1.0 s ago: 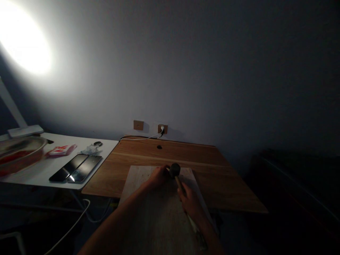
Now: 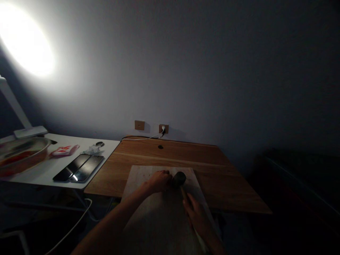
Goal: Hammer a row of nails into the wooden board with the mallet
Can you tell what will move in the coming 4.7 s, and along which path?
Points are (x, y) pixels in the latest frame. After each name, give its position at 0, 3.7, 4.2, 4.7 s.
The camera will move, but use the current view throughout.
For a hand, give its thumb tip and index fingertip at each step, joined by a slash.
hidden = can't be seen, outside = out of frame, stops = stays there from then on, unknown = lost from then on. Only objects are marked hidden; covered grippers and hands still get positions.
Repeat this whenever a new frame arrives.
left hand: (167, 184)/(168, 184) (158, 177)/(160, 168) (156, 182)/(159, 178) (155, 187)/(159, 189)

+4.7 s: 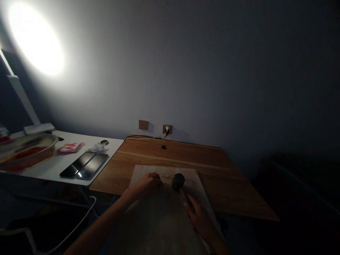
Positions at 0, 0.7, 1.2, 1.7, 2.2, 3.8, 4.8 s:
rubber mallet with wooden handle: (186, 199) (186, 199) (187, 199) (186, 199) (176, 189) hidden (189, 203)
small metal nail: hidden hidden hidden hidden hidden (167, 191) (152, 171)
small metal nail: (161, 184) (159, 174) (158, 173) (157, 173) (158, 172) (156, 176) (156, 176)
left hand: (159, 187)/(162, 189) (156, 177)/(160, 176) (154, 174)/(159, 173) (153, 175)/(157, 175) (154, 176)/(160, 171) (167, 197)/(170, 197) (149, 174)/(153, 172)
right hand: (184, 201)/(183, 195) (184, 201)/(183, 196) (184, 202)/(183, 196) (184, 202)/(183, 196) (171, 188)/(168, 186) unknown

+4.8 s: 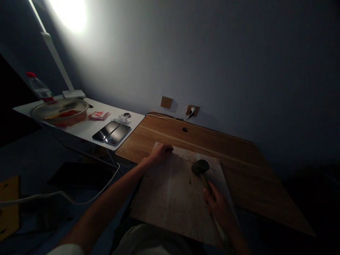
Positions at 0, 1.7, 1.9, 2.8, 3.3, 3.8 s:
rubber mallet with wooden handle: (208, 188) (208, 182) (210, 187) (185, 168) (179, 165) (208, 200)
small metal nail: (190, 181) hidden (192, 181) (169, 150) (165, 149) (170, 149)
left hand: (169, 152)/(173, 151) (188, 182)/(191, 182) (190, 186)/(188, 186) (164, 154)/(169, 151) (164, 154)/(168, 145) (148, 171)/(152, 165)
right hand: (204, 187)/(202, 183) (203, 181)/(202, 177) (206, 187)/(204, 181) (181, 167)/(177, 166) (175, 164)/(172, 163) (209, 192)/(206, 183)

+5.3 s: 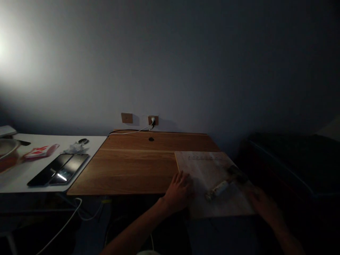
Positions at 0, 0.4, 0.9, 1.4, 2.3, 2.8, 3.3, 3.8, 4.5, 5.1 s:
pale wooden board: (211, 181) (200, 181) (152, 188) (151, 189) (151, 189) (151, 189) (151, 189) (151, 189) (151, 189) (146, 189)
left hand: (194, 196)/(194, 183) (174, 192)/(177, 186) (113, 201)/(120, 192) (129, 164)/(136, 162) (138, 162)/(140, 166) (140, 162)/(141, 165) (141, 158)/(140, 161) (138, 161)/(137, 163) (142, 176)/(145, 169) (116, 185)/(117, 180)
right hand: (250, 190)/(254, 189) (241, 194)/(240, 190) (196, 189)/(193, 184) (168, 160)/(165, 161) (157, 162)/(153, 163) (153, 160)/(149, 161) (147, 161)/(143, 163) (146, 163)/(143, 166) (154, 167)/(150, 163) (180, 177)/(170, 169)

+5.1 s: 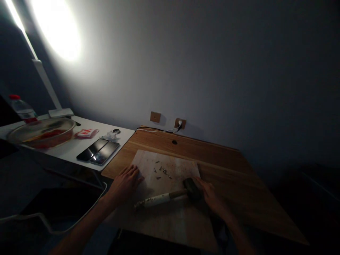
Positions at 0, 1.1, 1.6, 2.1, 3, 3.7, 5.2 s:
rubber mallet with wooden handle: (171, 196) (171, 196) (171, 196) (171, 196) (197, 199) (226, 197) (230, 197)
pale wooden board: (165, 191) (137, 178) (138, 178) (150, 179) (183, 190) stops
left hand: (141, 178)/(140, 173) (184, 216)/(193, 212) (144, 182)/(150, 177) (123, 168)/(123, 166) (168, 173)/(174, 169) (174, 170)/(178, 171) (201, 168)/(205, 167)
right hand: (203, 189)/(192, 177) (184, 203)/(177, 198) (178, 202)/(175, 193) (181, 201)/(180, 193) (190, 196)/(187, 195) (220, 199)/(221, 187) (221, 199)/(221, 191)

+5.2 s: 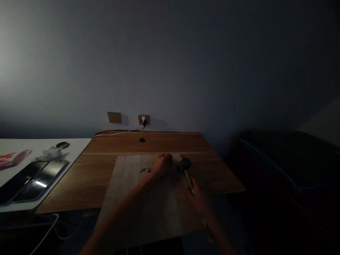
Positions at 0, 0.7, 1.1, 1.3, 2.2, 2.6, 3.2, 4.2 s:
rubber mallet with wooden handle: (190, 183) (189, 183) (188, 182) (188, 182) (188, 182) (189, 182) (185, 171) hidden
left hand: (168, 161)/(172, 158) (169, 162)/(171, 160) (169, 162)/(172, 160) (168, 162)/(172, 160) (167, 162)/(170, 161) (167, 162)/(171, 162) (168, 163)/(172, 156) (160, 153)/(162, 150)
right hand: (187, 184)/(187, 176) (186, 185)/(187, 176) (186, 185)/(188, 177) (186, 185)/(188, 177) (185, 185)/(187, 177) (185, 185)/(187, 177) (183, 171)/(181, 167) unknown

